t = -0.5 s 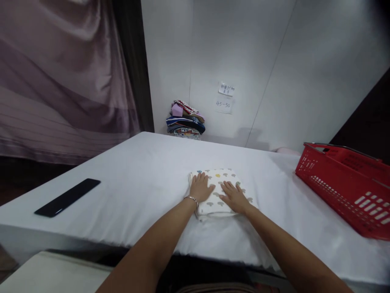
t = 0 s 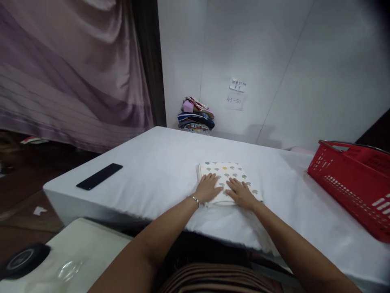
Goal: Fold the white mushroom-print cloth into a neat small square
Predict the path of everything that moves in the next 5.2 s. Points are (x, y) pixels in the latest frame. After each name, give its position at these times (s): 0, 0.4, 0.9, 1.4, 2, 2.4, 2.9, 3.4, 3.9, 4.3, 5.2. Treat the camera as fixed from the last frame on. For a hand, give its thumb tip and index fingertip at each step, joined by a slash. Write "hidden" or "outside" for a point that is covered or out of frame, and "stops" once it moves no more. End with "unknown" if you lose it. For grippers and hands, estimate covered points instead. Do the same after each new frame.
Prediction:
left hand: (222, 188)/(219, 178) (216, 201)/(217, 189) (212, 200)/(218, 193) (214, 204)/(220, 197) (219, 203)/(222, 193) (214, 177)/(210, 169) (212, 178)/(210, 171) (201, 166)/(199, 169) (203, 166)/(199, 168) (203, 167)/(199, 168) (199, 166)/(200, 168)
right hand: (228, 190)/(227, 181) (258, 193)/(255, 186) (259, 201)/(253, 188) (256, 201)/(249, 187) (235, 208)/(229, 192) (225, 205)/(221, 189) (229, 171)/(232, 164) stops

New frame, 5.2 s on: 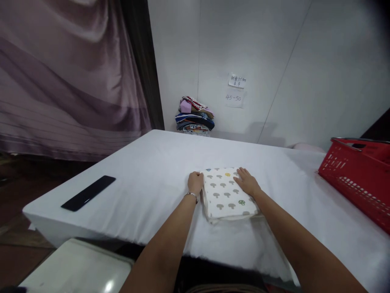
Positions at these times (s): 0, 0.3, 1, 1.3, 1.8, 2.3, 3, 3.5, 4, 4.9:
white mushroom-print cloth: (228, 193) (228, 193) (230, 192) (230, 192) (230, 191) (229, 194) (228, 193) (229, 194) (239, 189) (237, 187)
left hand: (201, 174)/(202, 177) (202, 175)/(201, 177) (206, 180)/(204, 182) (209, 184)/(205, 186) (208, 188)/(203, 190) (208, 188)/(204, 192) (201, 175)/(201, 178) (204, 174)/(202, 177) (214, 172)/(212, 176) (220, 189)/(215, 192)
right hand: (235, 178)/(237, 170) (235, 178)/(238, 170) (240, 178)/(242, 171) (240, 179)/(242, 171) (241, 181)/(243, 173) (236, 182)/(237, 173) (238, 178)/(237, 171) (241, 166)/(245, 166) (251, 171)/(255, 168) (263, 194)/(261, 187)

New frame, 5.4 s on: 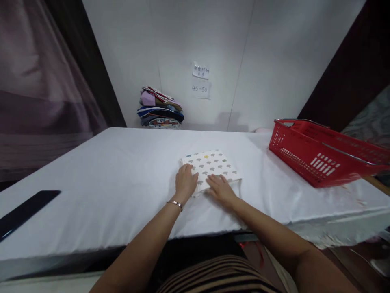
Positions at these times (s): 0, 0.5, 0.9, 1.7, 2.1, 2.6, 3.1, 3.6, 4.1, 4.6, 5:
left hand: (196, 174)/(193, 168) (201, 180)/(200, 174) (200, 181)/(200, 174) (199, 176)/(195, 168) (215, 187)/(216, 176) (213, 182)/(216, 178) (214, 188)/(218, 179) (211, 185)/(216, 179) (206, 184)/(213, 177) (204, 186)/(212, 178) (195, 187)/(208, 179)
right hand: (209, 190)/(207, 179) (226, 188)/(222, 177) (217, 168)/(216, 161) (222, 162)/(221, 159) (238, 180)/(238, 173) (236, 179)/(231, 172) (234, 180)/(231, 172) (231, 182)/(226, 176) (229, 180)/(224, 176) (229, 182)/(224, 175) (234, 180)/(226, 174)

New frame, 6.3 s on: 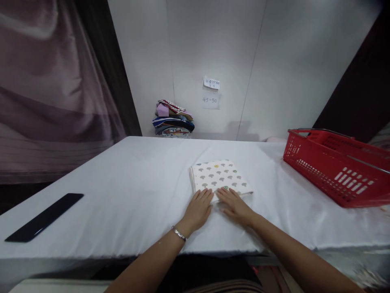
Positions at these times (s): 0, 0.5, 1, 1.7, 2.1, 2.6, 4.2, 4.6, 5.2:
left hand: (210, 205)/(215, 194) (211, 202)/(215, 195) (221, 203)/(226, 196) (229, 197)/(231, 190) (226, 197)/(232, 191) (224, 197)/(231, 192) (202, 176)/(196, 174) (204, 174)/(199, 172) (193, 172)/(194, 175)
right hand: (223, 207)/(218, 192) (238, 181)/(242, 175) (247, 175)/(249, 173) (238, 195)/(237, 196) (233, 193)/(230, 197) (258, 180)/(257, 178) (234, 166)/(238, 163) (231, 168)/(237, 166) (209, 170)/(209, 172)

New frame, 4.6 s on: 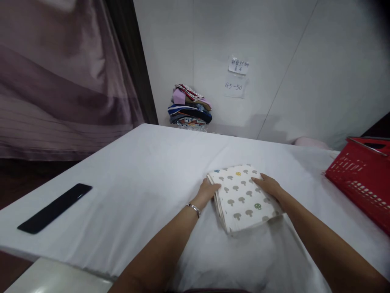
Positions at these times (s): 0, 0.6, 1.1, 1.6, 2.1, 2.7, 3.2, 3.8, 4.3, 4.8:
left hand: (219, 184)/(213, 178) (206, 179)/(206, 181) (206, 180)/(207, 181) (205, 180)/(206, 177) (204, 179)/(207, 179) (205, 180)/(206, 182) (208, 193)/(206, 198) (208, 190)/(207, 194) (211, 191)/(207, 199) (210, 186)/(207, 192)
right hand: (253, 178)/(259, 175) (226, 180)/(225, 182) (211, 179)/(212, 181) (209, 177)/(208, 180) (207, 179)/(205, 181) (212, 194)/(211, 193) (211, 201)/(214, 202) (211, 200)/(211, 202) (207, 217)/(207, 207) (211, 226)/(206, 214)

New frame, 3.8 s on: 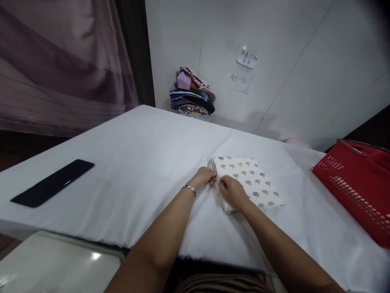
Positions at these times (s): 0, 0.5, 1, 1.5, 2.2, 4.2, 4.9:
white mushroom-print cloth: (246, 182) (245, 182) (245, 183) (246, 182) (244, 179) (244, 181) (261, 186)
left hand: (216, 175)/(216, 179) (221, 176)/(217, 182) (219, 171)/(216, 176) (216, 162)/(214, 167) (215, 160)/(212, 164) (221, 166)/(213, 157) (219, 161)/(225, 158)
right hand: (221, 184)/(220, 185) (217, 198)/(217, 190) (220, 205)/(215, 196) (219, 206)/(214, 196) (219, 206)/(215, 200) (259, 157)/(255, 155) (288, 167)/(277, 152)

